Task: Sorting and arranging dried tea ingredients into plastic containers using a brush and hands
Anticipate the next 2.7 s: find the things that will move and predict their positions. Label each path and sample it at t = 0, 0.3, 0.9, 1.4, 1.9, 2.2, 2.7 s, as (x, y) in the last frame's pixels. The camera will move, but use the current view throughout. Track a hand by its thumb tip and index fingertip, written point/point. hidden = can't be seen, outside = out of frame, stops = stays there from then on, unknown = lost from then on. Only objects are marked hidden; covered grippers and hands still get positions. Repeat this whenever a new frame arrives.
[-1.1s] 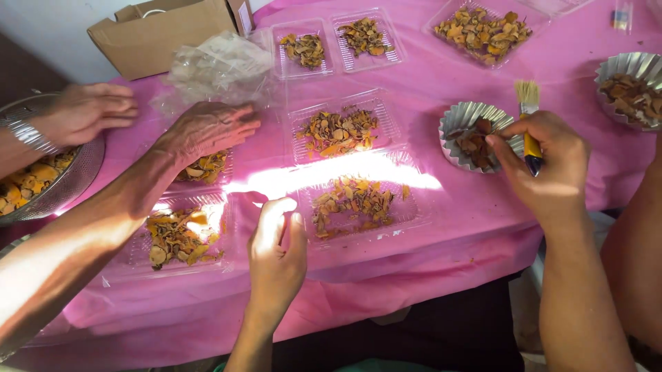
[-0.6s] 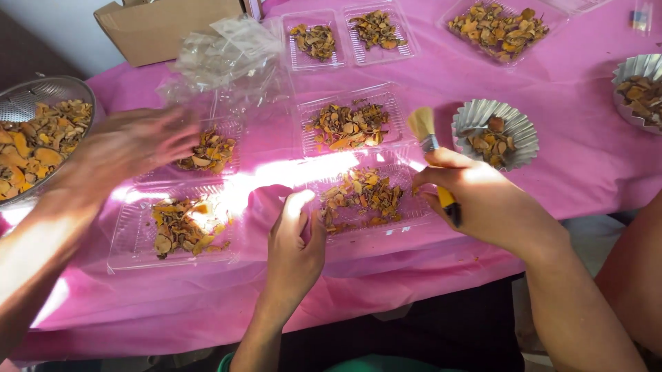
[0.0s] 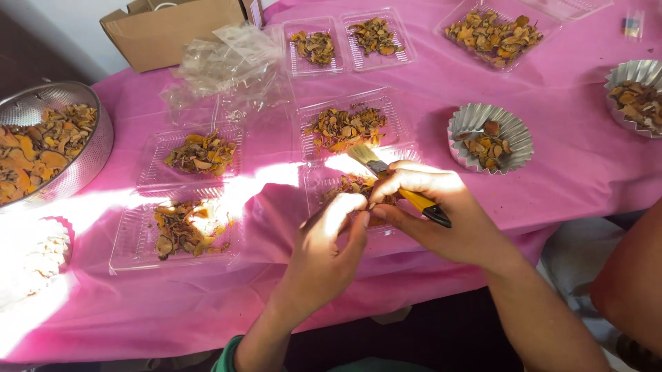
yellow-handled brush: (402, 189) (403, 191) (411, 198) (437, 204) (458, 250) (460, 267) (454, 272)
small dried tea slice: (369, 207) (368, 205) (373, 200) (364, 201) (356, 201) (351, 201) (346, 208)
left hand: (363, 215)/(368, 207) (363, 212)/(367, 214) (368, 211)/(371, 218) (365, 216)/(366, 226) (368, 219)/(363, 229) (350, 212)/(347, 226) (331, 208)/(343, 215)
right hand: (373, 209)/(374, 209) (373, 209)/(372, 211) (375, 209)/(375, 213) (417, 199)/(405, 187) (484, 276)/(448, 232) (475, 299)/(438, 246) (450, 276)/(414, 254)

